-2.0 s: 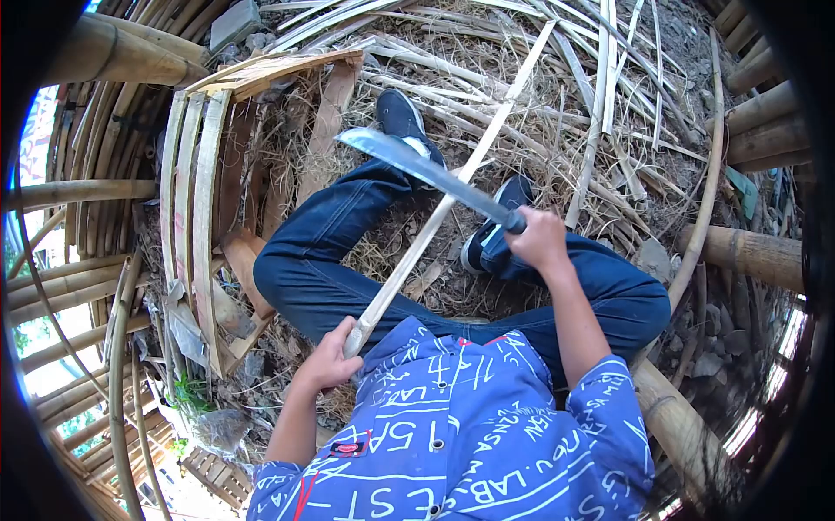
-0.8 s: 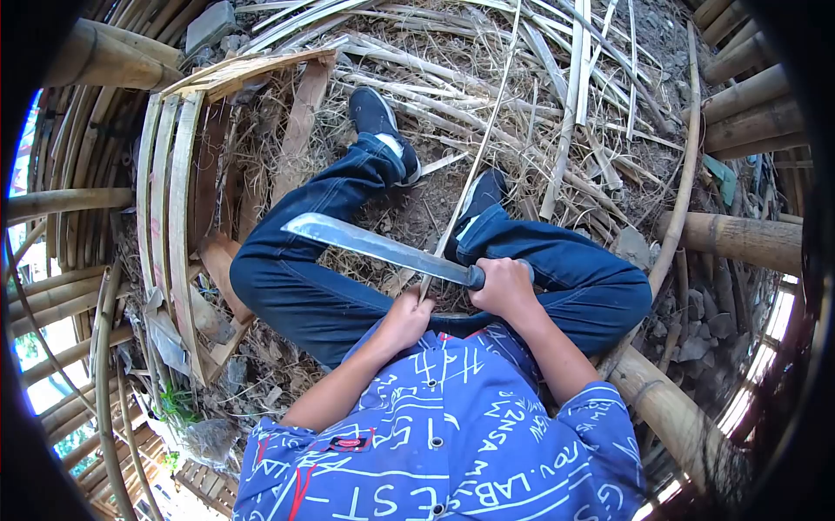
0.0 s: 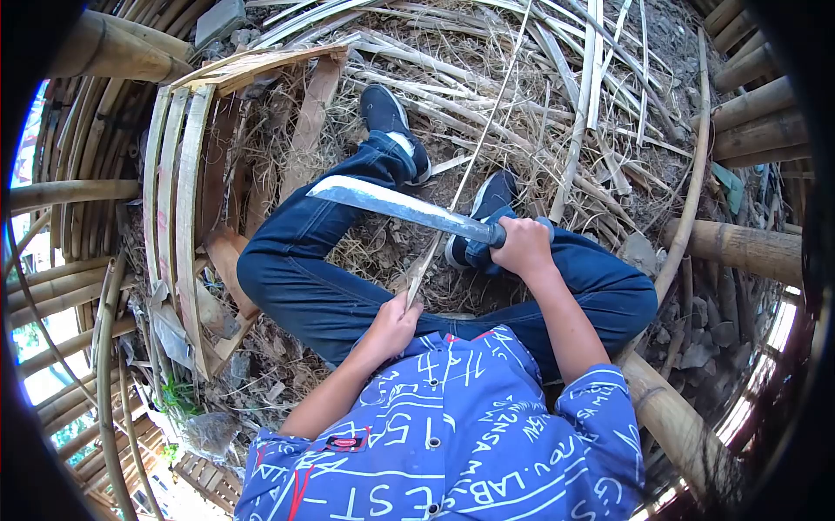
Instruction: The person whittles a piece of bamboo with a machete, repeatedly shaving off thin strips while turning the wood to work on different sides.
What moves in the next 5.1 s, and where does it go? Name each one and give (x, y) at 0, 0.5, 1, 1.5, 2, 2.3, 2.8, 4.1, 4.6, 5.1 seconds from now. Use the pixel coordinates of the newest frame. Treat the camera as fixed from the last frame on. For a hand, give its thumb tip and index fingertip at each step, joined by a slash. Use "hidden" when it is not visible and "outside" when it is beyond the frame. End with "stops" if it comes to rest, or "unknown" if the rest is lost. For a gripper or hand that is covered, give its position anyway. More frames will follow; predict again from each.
steel machete: (420, 212) (504, 141) (524, 100) (527, 90) (509, 122) (399, 225) (408, 215) (516, 108) (529, 94) (501, 122)
long flat bamboo strip: (475, 156) (480, 163) (477, 166) (482, 145) (489, 140) (485, 142) (486, 150) (475, 161) (470, 164) (473, 168)
left hand: (419, 300)/(415, 306) (417, 316)/(408, 318) (411, 324)/(403, 326) (409, 322)/(401, 324) (392, 309)/(378, 308) (394, 295)/(385, 290) (399, 303)/(389, 301) (372, 338)/(365, 334) (362, 345)/(358, 340) (366, 341)/(360, 341)
right hand: (496, 239)/(504, 231) (548, 186)/(555, 183) (562, 140)/(569, 137) (559, 126)/(568, 125) (542, 178)/(546, 172) (465, 267)/(466, 254) (473, 252)/(479, 243) (553, 160)/(559, 157) (561, 136)/(568, 134) (551, 165)/(553, 162)

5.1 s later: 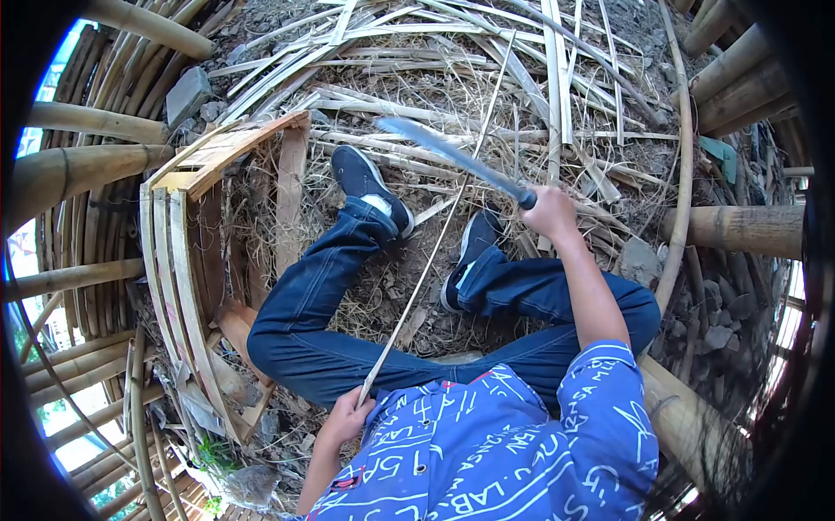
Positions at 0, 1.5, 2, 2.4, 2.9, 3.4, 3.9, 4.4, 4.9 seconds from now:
steel machete: (470, 164) (464, 164) (495, 151) (484, 155) (496, 155) (415, 267) (423, 257) (488, 179) (482, 160)
left hand: (374, 400)/(370, 399) (384, 389)/(375, 387) (389, 390)/(371, 397) stops
right hand: (528, 199)/(530, 193) (520, 209)/(522, 205) (545, 186)/(550, 179) (534, 189)/(539, 182) (543, 189)/(549, 184) (485, 289)/(488, 280) (484, 278)/(488, 269) (536, 212)/(539, 205) (534, 187)/(538, 178)

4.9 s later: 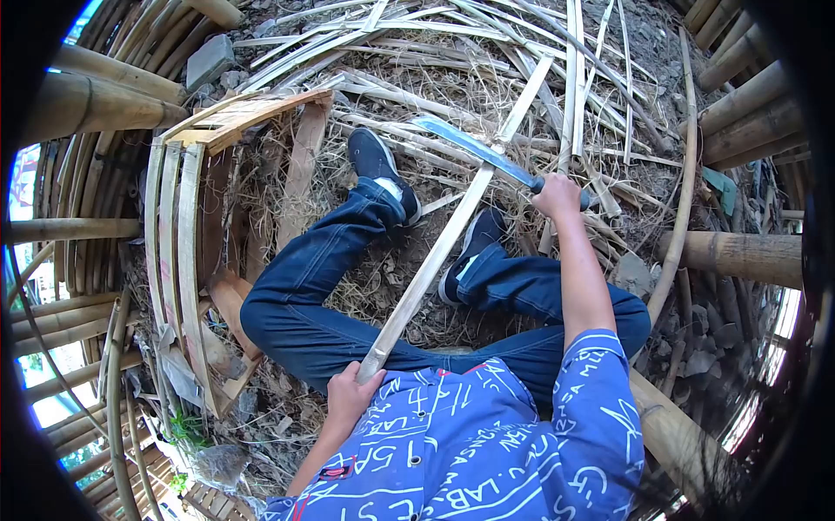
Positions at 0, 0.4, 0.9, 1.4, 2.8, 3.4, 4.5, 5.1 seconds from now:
steel machete: (496, 159) (552, 135) (411, 254) (380, 304) (369, 307) (374, 302) (385, 299) (388, 298)
long flat bamboo strip: (466, 208) (480, 224) (454, 193) (444, 212) (409, 226) (406, 232) hidden (416, 235)
left hand: (383, 369)/(364, 373) (382, 373)/(361, 376) (391, 352)/(380, 355) (390, 346)/(381, 350) (382, 354)/(365, 356) (380, 355)/(365, 357) unknown
right hand: (542, 190)/(547, 183) (579, 172)/(584, 173) (480, 288)/(483, 278) (449, 320)/(450, 308) (437, 328)/(438, 319) (442, 318)/(443, 304) (453, 314)/(457, 302) (457, 310)/(460, 300)

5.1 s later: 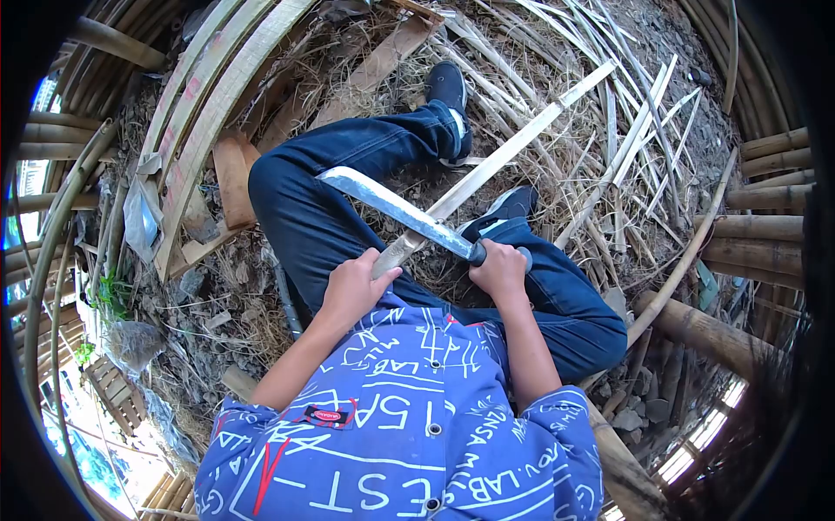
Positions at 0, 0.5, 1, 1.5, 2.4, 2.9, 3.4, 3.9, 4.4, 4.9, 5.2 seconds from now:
steel machete: (415, 219) (431, 220) (441, 218) (443, 219) (453, 220) (462, 221) (512, 193) (389, 223) (445, 208) (451, 208) (458, 211)
long flat bamboo strip: (489, 167) (490, 168) (492, 167) (492, 170) (493, 172) (489, 165) (483, 147) (490, 154) (491, 161) (493, 164) (496, 166)
right hand: (478, 257)/(483, 250) (490, 259)/(496, 252) (500, 259)/(505, 253) (501, 260)/(507, 256) (509, 262)/(514, 258) (521, 263)/(527, 258) (549, 263)/(553, 258) (451, 270)/(455, 261) (492, 258)/(500, 251) (504, 253)/(512, 246) (511, 255)/(519, 249)

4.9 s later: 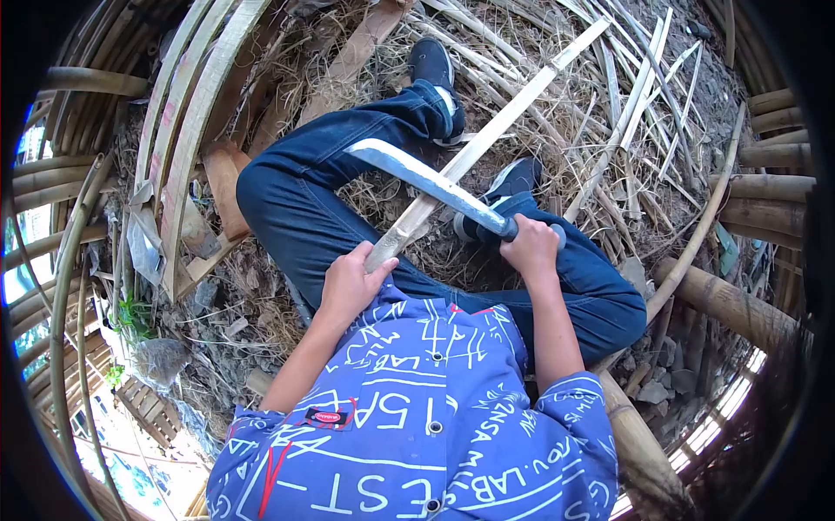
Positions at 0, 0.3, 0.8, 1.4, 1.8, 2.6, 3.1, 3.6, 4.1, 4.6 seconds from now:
steel machete: (447, 191) (456, 193) (457, 193) (477, 163) (444, 183) (447, 179) (500, 144) (442, 182) (495, 143) (522, 127)
long flat bamboo strip: (484, 141) (488, 142) (488, 146) (472, 129) (484, 133) (484, 134) (491, 131) stops
right hand: (509, 233)/(516, 225) (516, 235)/(524, 227) (517, 234)/(525, 229) (526, 228)/(530, 222) (502, 230)/(507, 222) (504, 221)/(510, 213) (541, 201)/(547, 195) (505, 222)/(510, 213) (542, 193)/(546, 184) (553, 184)/(554, 176)

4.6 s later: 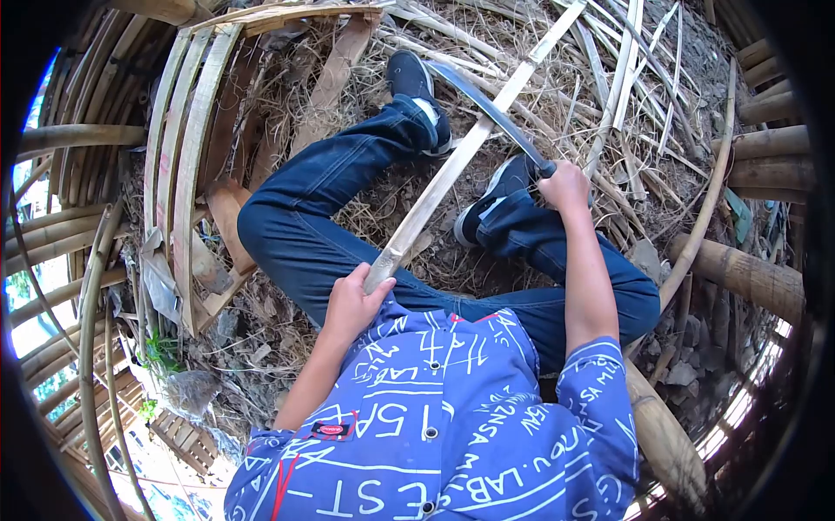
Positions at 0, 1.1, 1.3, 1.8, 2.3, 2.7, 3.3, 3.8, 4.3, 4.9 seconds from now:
steel machete: (506, 125) (497, 130) (516, 110) (408, 209) (380, 212) (432, 226) (493, 142) (643, 70) (585, 70) (361, 176)
long flat bamboo strip: (475, 138) (482, 142) (474, 145) (454, 162) (440, 209) (414, 227) (477, 91) (521, 80) (489, 98) (469, 118)
left hand: (392, 278)/(372, 280) (387, 292)/(370, 290) (378, 298)/(358, 299) (373, 294)/(371, 288) (384, 318)/(395, 304) (405, 371)/(397, 341) (391, 346)/(391, 308) (346, 370)/(343, 343) (330, 328)/(337, 312) (338, 301)/(347, 290)
right hand: (545, 178)/(547, 170) (545, 178)/(547, 169) (551, 164)/(554, 160) (465, 247)/(477, 237) (419, 293)/(433, 290) (444, 284)/(454, 284) (490, 227)/(499, 231) (511, 145)/(525, 151) (517, 178)/(528, 186) (447, 248)/(454, 236)

